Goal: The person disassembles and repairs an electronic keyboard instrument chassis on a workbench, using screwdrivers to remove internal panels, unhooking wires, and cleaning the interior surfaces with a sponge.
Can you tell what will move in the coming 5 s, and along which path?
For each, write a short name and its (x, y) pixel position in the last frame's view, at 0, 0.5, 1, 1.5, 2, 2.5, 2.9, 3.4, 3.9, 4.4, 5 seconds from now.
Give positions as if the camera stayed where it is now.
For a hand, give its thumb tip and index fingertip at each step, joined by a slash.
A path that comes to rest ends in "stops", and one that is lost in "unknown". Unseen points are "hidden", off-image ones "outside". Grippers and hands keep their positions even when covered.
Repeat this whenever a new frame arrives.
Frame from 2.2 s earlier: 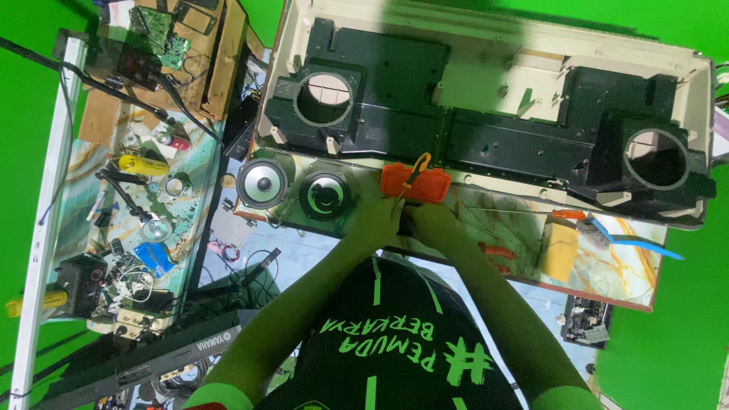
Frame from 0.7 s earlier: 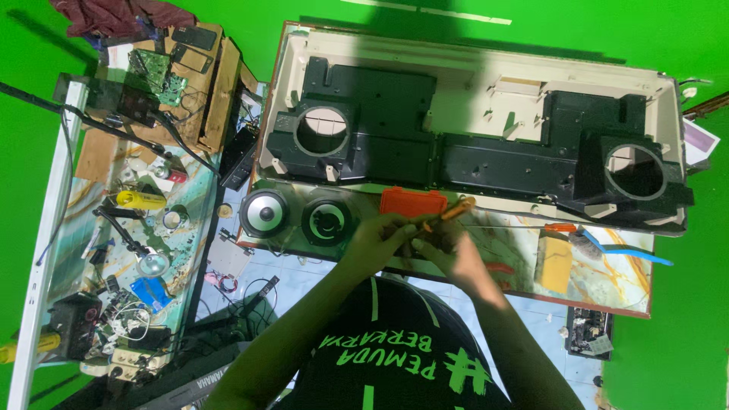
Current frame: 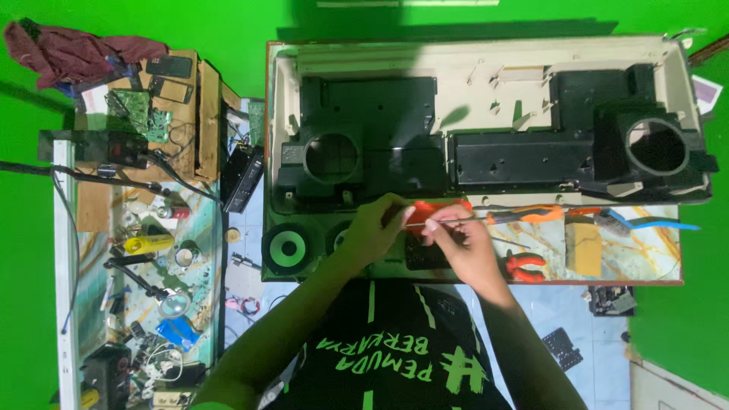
long screwdriver with orange and black handle: (501, 218) (530, 215) (550, 201) (556, 215) (554, 213) (547, 235) (547, 228) (551, 215) (550, 175) (526, 150) (491, 151)
small metal screw: hidden (407, 191) (415, 186) (425, 179) (425, 179) (433, 178) (434, 178) (447, 165) (451, 138) (438, 120) (433, 118)
left hand: (411, 212)/(409, 208) (404, 193)/(404, 180) (408, 188)/(411, 180) (416, 179)/(423, 174) (415, 177)/(425, 173) (426, 183)/(434, 174) (427, 181)/(432, 173) (416, 169)/(417, 163) (416, 140)/(416, 125) (416, 137)/(414, 116) (419, 136)/(415, 107)
right hand: (430, 226)/(431, 224) (446, 200)/(442, 191) (459, 195)/(461, 193) (467, 195)/(473, 195) (466, 194)/(470, 191) (452, 193)/(453, 184) (450, 192)/(450, 183) (462, 181)/(462, 175) (467, 150)/(470, 147) (451, 129)/(456, 125) (436, 129)/(442, 123)

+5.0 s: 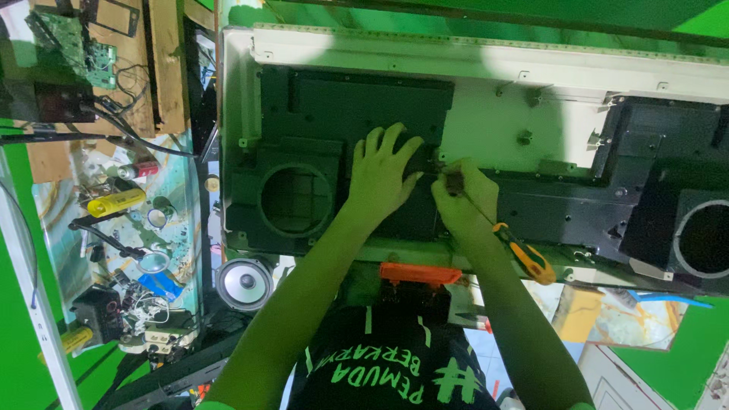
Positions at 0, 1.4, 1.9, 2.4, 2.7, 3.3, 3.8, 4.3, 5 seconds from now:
long screwdriver with orange and black handle: (500, 230) (482, 221) (478, 217) (477, 216) (482, 213) (485, 214) (478, 216) (479, 196) (476, 203)
right hand: (436, 180)/(446, 172) (433, 172)/(442, 164) (430, 167)/(438, 159) (430, 169)/(439, 162) (430, 168)/(439, 160) (433, 167)/(443, 161) (430, 170)/(439, 162) stops

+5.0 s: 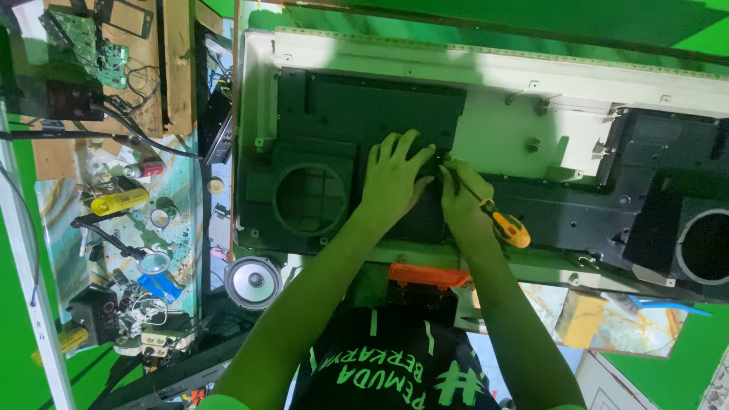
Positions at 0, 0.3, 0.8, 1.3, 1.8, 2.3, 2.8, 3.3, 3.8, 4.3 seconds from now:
long screwdriver with orange and black handle: (487, 206) (488, 190) (475, 194) (466, 199) (465, 193) (467, 182) (466, 191) (469, 198) (477, 192) (473, 174)
left hand: (427, 181)/(431, 147) (425, 171)/(432, 143) (471, 201)/(486, 178) (462, 214)/(478, 180) (468, 198)/(480, 180) (466, 191)/(484, 165) (457, 192)/(479, 170) (462, 194)/(473, 169) (468, 202)/(486, 175) (460, 189)/(483, 166)
right hand: (445, 170)/(447, 164) (449, 171)/(448, 165) (459, 192)/(452, 174) (476, 221)/(480, 196) (485, 206)/(467, 183) (499, 204)/(474, 186) (475, 205)/(476, 178) (484, 205)/(486, 189) (475, 198)/(472, 178) (484, 184)/(471, 166)

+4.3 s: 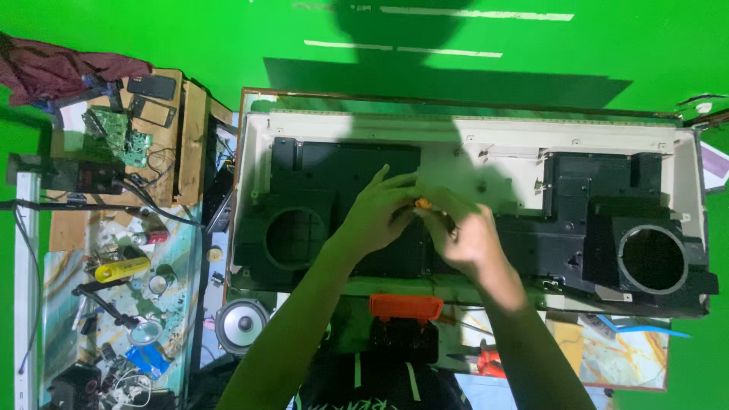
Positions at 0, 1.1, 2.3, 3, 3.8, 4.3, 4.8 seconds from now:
long screwdriver with orange and black handle: (421, 204) (409, 215) (409, 218) (418, 222) (405, 223) (421, 215) (431, 217)
left hand: (413, 216)/(426, 195) (410, 227)/(416, 206) (409, 222)/(418, 203) (415, 224)/(421, 206) (407, 224)/(414, 203) (418, 223)/(420, 202) (424, 228)/(427, 206)
right hand: (433, 213)/(420, 199) (414, 219)/(409, 210) (414, 217)/(411, 203) (420, 230)/(414, 213) (413, 222)/(400, 210) (445, 233)/(427, 201) (437, 227)/(434, 204)

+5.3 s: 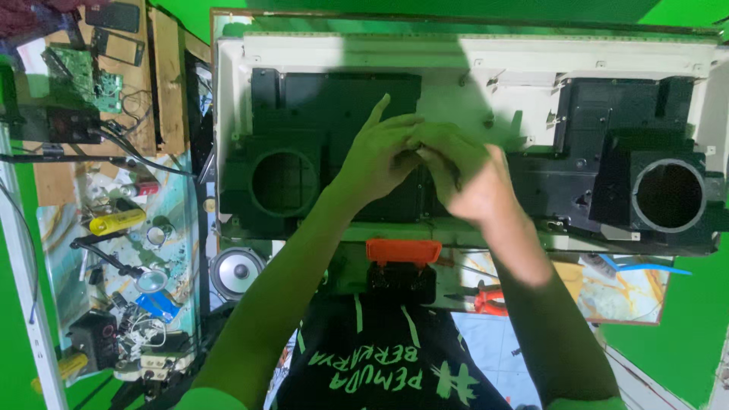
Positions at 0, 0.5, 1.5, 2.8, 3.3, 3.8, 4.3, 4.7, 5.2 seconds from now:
long screwdriver with orange and black handle: (421, 148) (421, 152) (422, 147) (345, 258) (354, 346) (380, 320) (411, 292) (411, 292) (412, 283)
left hand: (421, 159)/(427, 134) (421, 160)/(432, 135) (416, 156)/(426, 138) (367, 278)/(367, 262) (378, 363)/(379, 343) (384, 332)/(382, 319) (411, 302)/(405, 296) (416, 304)/(411, 293) (420, 299)/(402, 292)
right hand: (431, 155)/(423, 142) (440, 161)/(428, 145) (432, 163)/(419, 127) (429, 276)/(434, 292) (442, 382)/(442, 380) (432, 342)/(430, 330) (421, 268)/(424, 267) (422, 266)/(422, 259) (421, 268)/(424, 254)

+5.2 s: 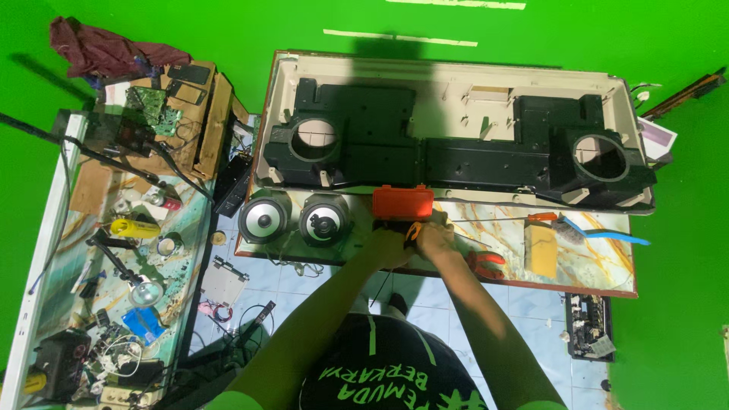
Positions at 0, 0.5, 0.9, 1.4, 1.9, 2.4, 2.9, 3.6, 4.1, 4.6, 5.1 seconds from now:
long screwdriver with orange and black handle: (410, 238) (410, 237) (409, 241) (409, 237) (399, 226) (382, 231) (389, 223) (434, 173) (451, 176) (463, 144) (486, 133)
left hand: (417, 249)/(400, 252) (415, 248)/(406, 238) (415, 250)/(406, 240) (412, 248)/(410, 230) (400, 235)/(406, 213) (372, 211)/(391, 227) (385, 208)/(388, 201) (418, 156)/(412, 153) (429, 138)/(423, 135) (414, 126)/(411, 125) (397, 115)/(396, 112)
right hand: (417, 241)/(419, 232) (417, 241)/(417, 231) (411, 250)/(414, 223) (409, 242)/(404, 221) (425, 244)/(423, 228) (412, 234)/(414, 218) (402, 228)/(405, 199) (420, 183)/(424, 162) (428, 177)/(430, 169) (428, 136)/(428, 134) (444, 127)/(441, 120)

